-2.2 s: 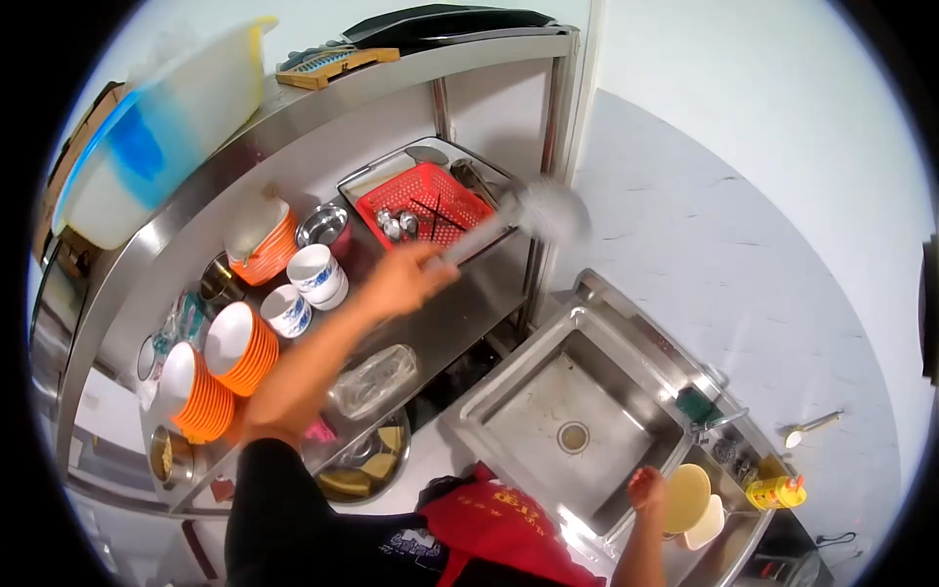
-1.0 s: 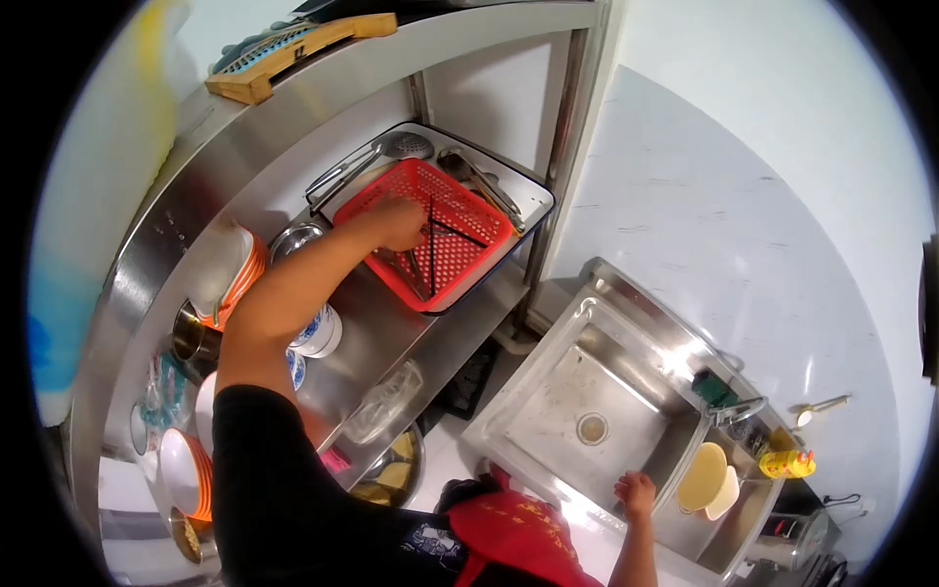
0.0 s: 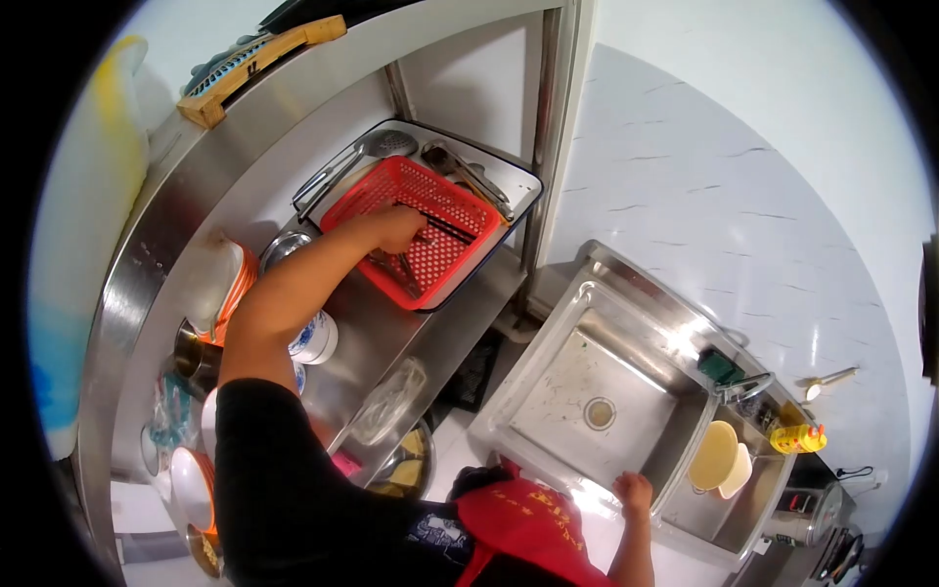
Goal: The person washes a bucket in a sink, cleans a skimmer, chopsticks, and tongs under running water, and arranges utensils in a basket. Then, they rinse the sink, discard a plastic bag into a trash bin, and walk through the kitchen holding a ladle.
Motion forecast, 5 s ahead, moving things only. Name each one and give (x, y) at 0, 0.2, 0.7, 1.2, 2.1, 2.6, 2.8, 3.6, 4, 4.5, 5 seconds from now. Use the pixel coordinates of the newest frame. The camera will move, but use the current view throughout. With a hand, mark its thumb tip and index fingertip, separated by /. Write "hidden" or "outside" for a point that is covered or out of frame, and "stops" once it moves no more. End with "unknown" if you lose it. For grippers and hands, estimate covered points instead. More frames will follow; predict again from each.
bunch of metal spoons: (398, 269) (398, 269) (401, 275) (402, 266) (398, 261) (401, 260) (405, 250) (569, 414) (651, 438) (662, 439) (673, 462)
single metal spoon: hidden hidden hidden hidden hidden hidden hidden hidden (621, 386) (634, 379) (640, 378)
left hand: (407, 241)/(419, 234) (410, 241)/(418, 239) (411, 257)/(413, 255) (374, 263)/(390, 248) (365, 259)/(371, 239) (377, 253)/(376, 242) (377, 238)/(379, 230) (482, 359)/(474, 355) (611, 453)/(604, 451) (602, 415)/(600, 412) (635, 375)/(635, 371)
right hand: (628, 475)/(624, 476) (623, 474)/(620, 474) (629, 474)/(626, 476) (633, 478)/(628, 479) (636, 483)/(635, 486) (690, 472)/(670, 460) (718, 464)/(696, 438) (580, 380)/(525, 372) (625, 425)/(622, 427) (654, 439)/(651, 445) (667, 462)/(661, 470)

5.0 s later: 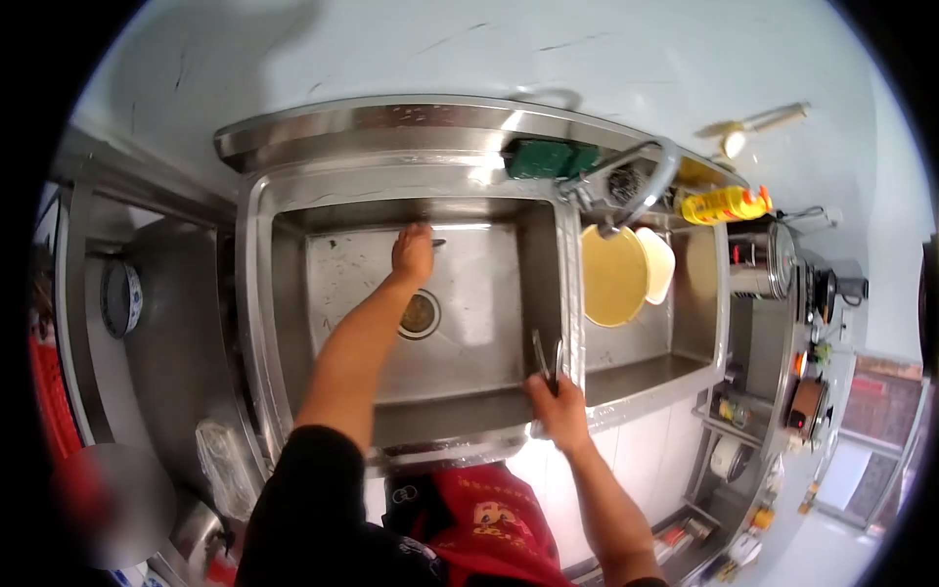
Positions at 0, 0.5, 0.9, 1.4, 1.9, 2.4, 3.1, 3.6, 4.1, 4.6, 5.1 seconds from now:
bunch of metal spoons: (549, 374) (618, 214) (606, 216) (607, 216) (603, 213) (645, 231) (640, 368) (448, 394) (358, 438) (326, 453) (308, 455)
single metal spoon: (430, 242) (534, 235) (573, 276) (562, 257) (576, 254) (561, 275) (492, 374) hidden hidden hidden hidden
chrome faucet: (631, 173) (610, 177) (599, 175) (603, 172) (601, 169) (628, 174) stops
left hand: (425, 240)/(422, 233) (533, 232)/(534, 221) (565, 249)/(564, 240) (563, 245)/(550, 247) (568, 247)/(560, 245) (544, 231)/(537, 225) (474, 344)/(476, 338) (425, 363)/(432, 351) (349, 399)/(360, 399) (315, 417)/(331, 422) (299, 421)/(314, 427)
right hand: (539, 374)/(537, 386) (610, 208)/(611, 215) (591, 214)/(591, 217) (589, 215)/(590, 216) (584, 211)/(583, 213) (642, 217)/(631, 225) (653, 347)/(624, 349) (478, 432)/(488, 375) (412, 341)/(416, 319) (395, 339)/(408, 317) (398, 327)/(403, 323)

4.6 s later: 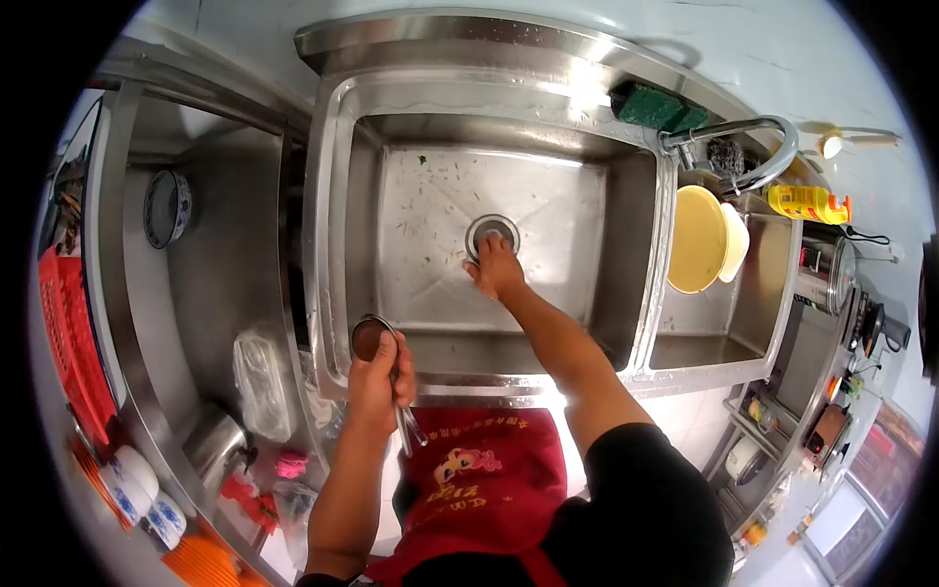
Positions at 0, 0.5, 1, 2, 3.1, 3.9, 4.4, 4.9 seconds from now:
bunch of metal spoons: (387, 374) (366, 375) (388, 391) hidden (377, 427) (433, 380) (543, 402) (548, 430)
clump of food scraps: (493, 241) (488, 244) (484, 279) (510, 290) (442, 357) (714, 354) (873, 368) (756, 296)
left hand: (382, 332)/(398, 340) (363, 335)/(378, 343) (385, 351)/(400, 357) unknown
right hand: (468, 263)/(485, 242) (473, 251)/(478, 247) (496, 253)/(496, 250) (504, 285)/(509, 284) (425, 361)/(435, 366) (727, 327)/(722, 347) (876, 358)/(871, 365) (771, 299)/(770, 290)

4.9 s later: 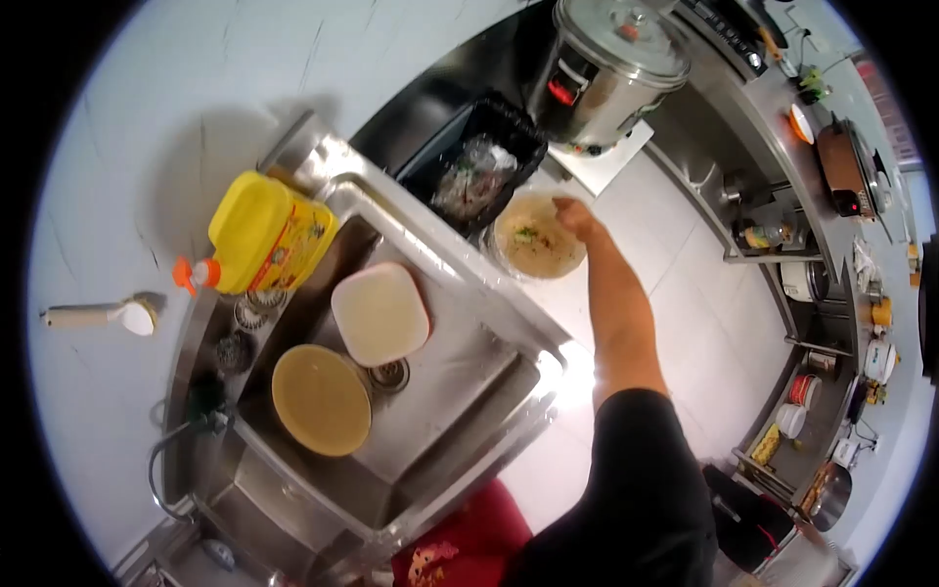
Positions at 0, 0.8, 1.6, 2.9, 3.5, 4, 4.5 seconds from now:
left hand: (281, 586)/(286, 583) outside outside outside outside outside outside
right hand: (555, 212)/(547, 200) (225, 458)/(221, 429) (227, 468)/(223, 456) (329, 541)/(328, 537) (307, 499)/(300, 484) (316, 524)/(307, 522) (261, 456)/(262, 457)

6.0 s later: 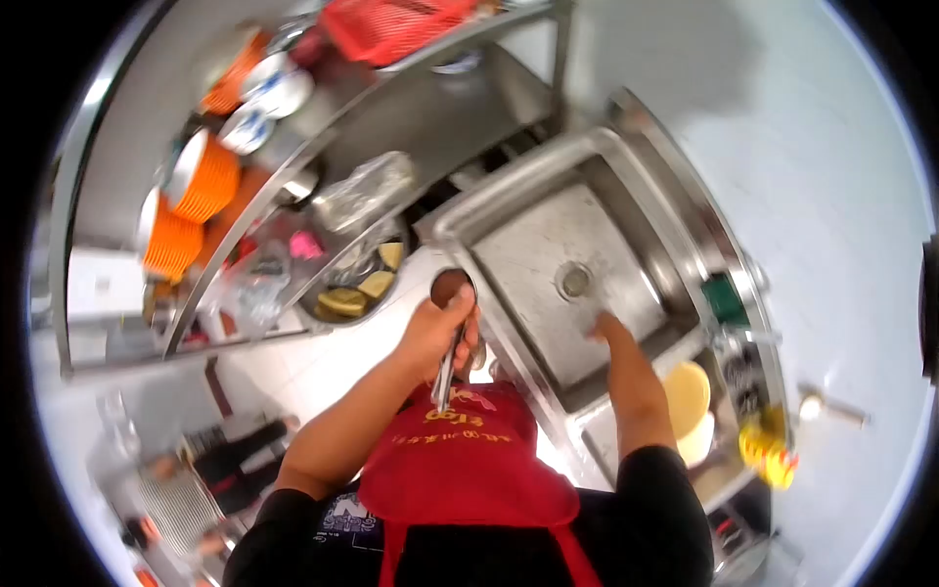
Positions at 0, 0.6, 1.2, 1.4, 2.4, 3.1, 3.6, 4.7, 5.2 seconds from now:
bunch of metal spoons: (452, 329) (304, 423) (276, 466) (270, 457) (281, 476) (385, 557) outside outside (277, 557)
crumpled clear plastic bag: (365, 192) (365, 192) (365, 192) (365, 192) (326, 292) (588, 570) (670, 525) hidden hidden
left hand: (466, 289)/(472, 316) (291, 395)/(308, 406) (266, 446)/(275, 452) (262, 440)/(269, 443) (272, 459)/(281, 464) (389, 545)/(393, 551) (484, 584)/outside outside (266, 549)/(273, 550)
right hand: (601, 301)/(608, 290) (608, 320)/(619, 281) (455, 249)/(454, 228) (364, 216)/(359, 188) (343, 292)/(349, 289) (605, 574)/(608, 569) (662, 531)/(666, 526) (589, 526)/(593, 523) (350, 479)/(351, 480)

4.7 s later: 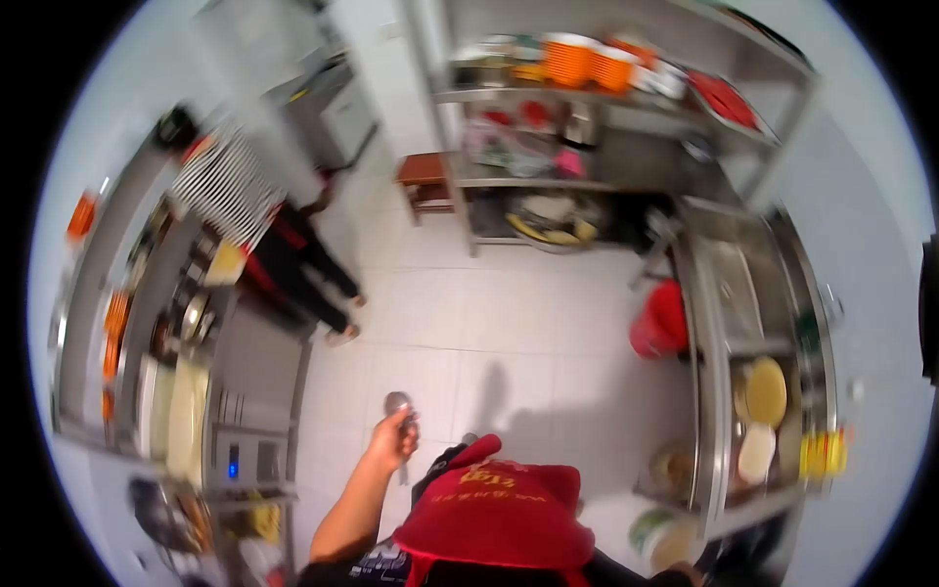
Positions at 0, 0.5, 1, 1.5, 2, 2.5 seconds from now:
bunch of metal spoons: (401, 429) (314, 292) (304, 174) (311, 109) (316, 92) (338, 65)
left hand: (405, 409)/(413, 422) (315, 271)/(323, 280) (306, 163)/(310, 166) (313, 102)/(314, 105) (319, 87)/(321, 89) (342, 62)/(343, 63)
right hand: (663, 504)/(665, 505) (497, 299)/(496, 300) (366, 173)/(368, 175) (339, 128)/(344, 132) (345, 122)/(349, 125) (378, 91)/(383, 93)

